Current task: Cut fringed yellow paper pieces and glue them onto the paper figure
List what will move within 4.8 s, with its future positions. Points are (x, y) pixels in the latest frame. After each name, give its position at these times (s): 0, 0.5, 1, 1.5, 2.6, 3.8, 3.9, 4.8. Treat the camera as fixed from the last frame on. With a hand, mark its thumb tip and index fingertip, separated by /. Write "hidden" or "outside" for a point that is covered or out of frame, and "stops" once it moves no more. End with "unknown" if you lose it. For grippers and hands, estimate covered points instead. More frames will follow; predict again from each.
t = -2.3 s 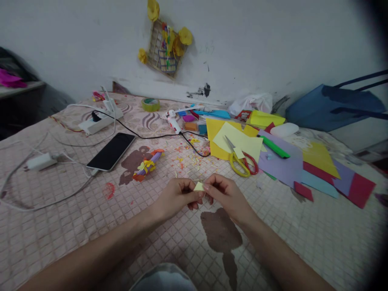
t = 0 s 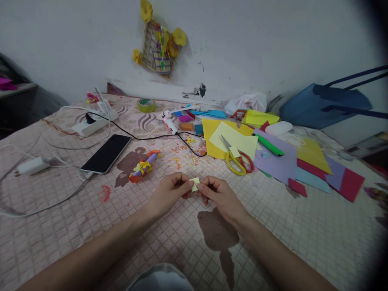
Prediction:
small pale yellow paper piece: (195, 184) (197, 186) (195, 184) (196, 189) (194, 181) (170, 156) (166, 154) (169, 156)
scissors with red and yellow handles: (235, 158) (235, 158) (235, 158) (235, 158) (232, 154) (188, 197) (178, 204) (173, 202)
left hand: (196, 182)/(191, 188) (196, 183)/(193, 193) (196, 185)/(191, 190) (197, 184)/(193, 191) (197, 183)/(189, 189) (174, 157)/(169, 165) (171, 156)/(167, 162) (174, 159)/(170, 165)
right hand: (197, 185)/(200, 193) (199, 182)/(203, 190) (198, 185)/(202, 192) (199, 181)/(203, 190) (231, 147)/(234, 151) (214, 199)/(184, 218) (209, 205)/(179, 228) (205, 197)/(182, 230)

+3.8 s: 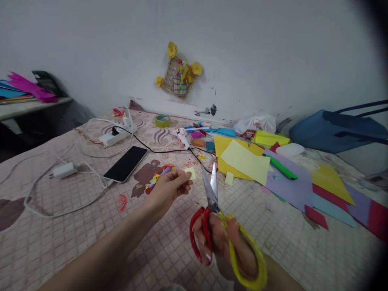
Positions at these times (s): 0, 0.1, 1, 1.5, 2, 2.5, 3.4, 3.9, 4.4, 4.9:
small pale yellow paper piece: (190, 173) (187, 171) (190, 173) (195, 178) (195, 178) (195, 179) (197, 202) (191, 202) stops
small pale yellow paper piece: (229, 178) (229, 178) (229, 178) (229, 178) (229, 178) (229, 178) (229, 178) (233, 179) (222, 195) (215, 199)
scissors with red and yellow handles: (216, 215) (207, 220) (205, 218) (206, 213) (208, 215) (209, 217) (253, 167) (257, 174) stops
left hand: (192, 174)/(186, 180) (190, 172)/(185, 177) (192, 175)/(187, 180) (198, 181)/(193, 186) (199, 182)/(193, 186) (200, 183)/(190, 185) (195, 202)/(190, 207) (193, 192)/(194, 189) (198, 182)/(195, 202) (209, 205)/(209, 205)
right hand: (233, 219)/(201, 236) (228, 225)/(198, 246) (223, 216)/(201, 249) (222, 213)/(198, 240) (222, 218)/(201, 244) (224, 219)/(205, 246) (245, 173)/(247, 171) (233, 179)/(238, 178) (221, 187)/(223, 190) (213, 195)/(213, 203)

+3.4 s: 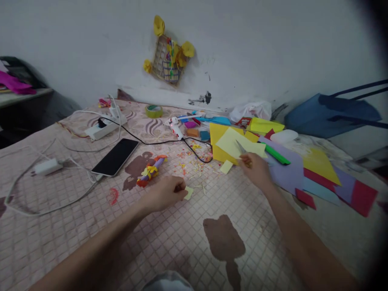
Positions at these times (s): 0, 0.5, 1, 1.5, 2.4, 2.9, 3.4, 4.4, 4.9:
small pale yellow paper piece: (226, 167) (225, 168) (207, 184) (199, 189) (195, 191) (197, 193) (196, 193) (195, 193) (201, 196)
left hand: (188, 192)/(182, 197) (186, 183)/(187, 180) (189, 172)/(187, 192) (201, 194)/(201, 194) (203, 192)/(197, 193) (203, 191)/(197, 196) (203, 191)/(197, 196) (206, 197)/(200, 202) (202, 192)/(201, 205)
right hand: (239, 162)/(241, 159) (227, 168)/(232, 167) (213, 176)/(216, 180) (205, 185)/(205, 192) (203, 188)/(204, 196) (208, 183)/(205, 195) (209, 182)/(204, 193) (202, 189)/(206, 197) (202, 189)/(207, 197)

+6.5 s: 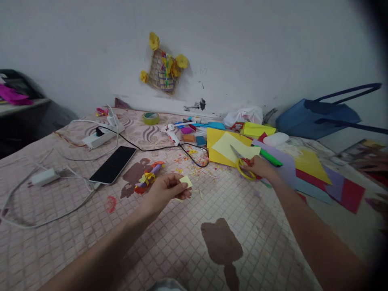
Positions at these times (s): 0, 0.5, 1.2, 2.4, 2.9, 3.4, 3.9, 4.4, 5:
small pale yellow paper piece: (186, 182) (183, 181) (175, 171) (182, 182) (182, 182) (181, 187) (180, 181) (182, 189) (204, 184)
scissors with red and yellow handles: (243, 163) (232, 164) (200, 211) (200, 213) (200, 214) (207, 209) (243, 162) (245, 165) (245, 165)
left hand: (190, 185)/(185, 186) (188, 181)/(182, 184) (176, 169)/(175, 175) (187, 183)/(182, 187) (185, 184)/(181, 189) (184, 189)/(178, 191) (182, 183)/(180, 187) (186, 192)/(185, 185) (186, 177)/(184, 189)
right hand: (240, 165)/(250, 167) (240, 171)/(228, 175) (216, 207)/(197, 244) (215, 208)/(198, 247) (215, 209)/(202, 245) (221, 206)/(209, 238) (245, 165)/(249, 162) (207, 187)/(203, 187) (207, 186)/(208, 191)

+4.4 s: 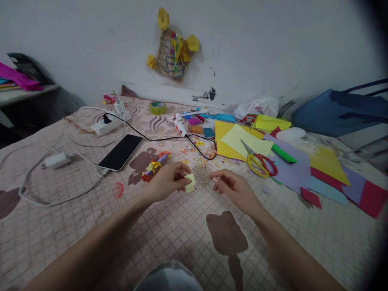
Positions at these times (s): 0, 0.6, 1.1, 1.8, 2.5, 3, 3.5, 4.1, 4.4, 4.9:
small pale yellow paper piece: (190, 179) (213, 175) (207, 183) (202, 185) hidden hidden hidden hidden (200, 185) (200, 185)
left hand: (194, 182)/(192, 176) (194, 167)/(192, 179) (193, 168)/(185, 181) (198, 175)/(196, 179) (202, 182)/(208, 183) (203, 183)/(210, 186) (203, 186)/(214, 186) (199, 192)/(214, 189) (192, 193)/(211, 190) (192, 195)/(212, 191)
right hand: (215, 179)/(211, 179) (215, 178)/(217, 183) (212, 188)/(210, 190) (213, 192)/(203, 189) (210, 185)/(210, 189) (211, 186)/(212, 192) (215, 187)/(212, 192) (215, 187)/(212, 192) (213, 188)/(208, 189) (213, 186)/(210, 192)

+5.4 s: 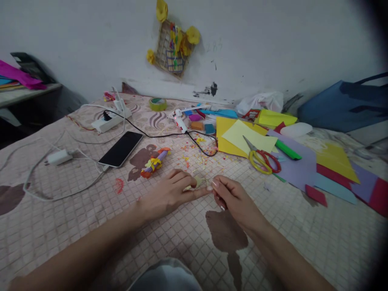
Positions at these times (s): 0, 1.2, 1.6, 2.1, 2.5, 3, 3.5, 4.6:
small pale yellow paper piece: (188, 188) (188, 188) (188, 188) (188, 188) (188, 188) (188, 188) (188, 188) (179, 186)
small pale yellow paper piece: (199, 183) (199, 183) (199, 183) (199, 183) (199, 183) (199, 183) (196, 180) (189, 180)
left hand: (191, 193)/(213, 190) (188, 191)/(211, 189) (188, 192)/(212, 191) (189, 191)/(211, 190) (189, 192)/(212, 190) (181, 175)/(181, 177) (184, 175)/(183, 181) (187, 185)/(187, 178)
right hand: (212, 181)/(216, 197) (215, 185)/(213, 194) (216, 189)/(212, 195) (216, 187)/(212, 192) (216, 185)/(215, 195) (211, 181)/(217, 190) (203, 185)/(198, 186) (203, 182)/(198, 181)

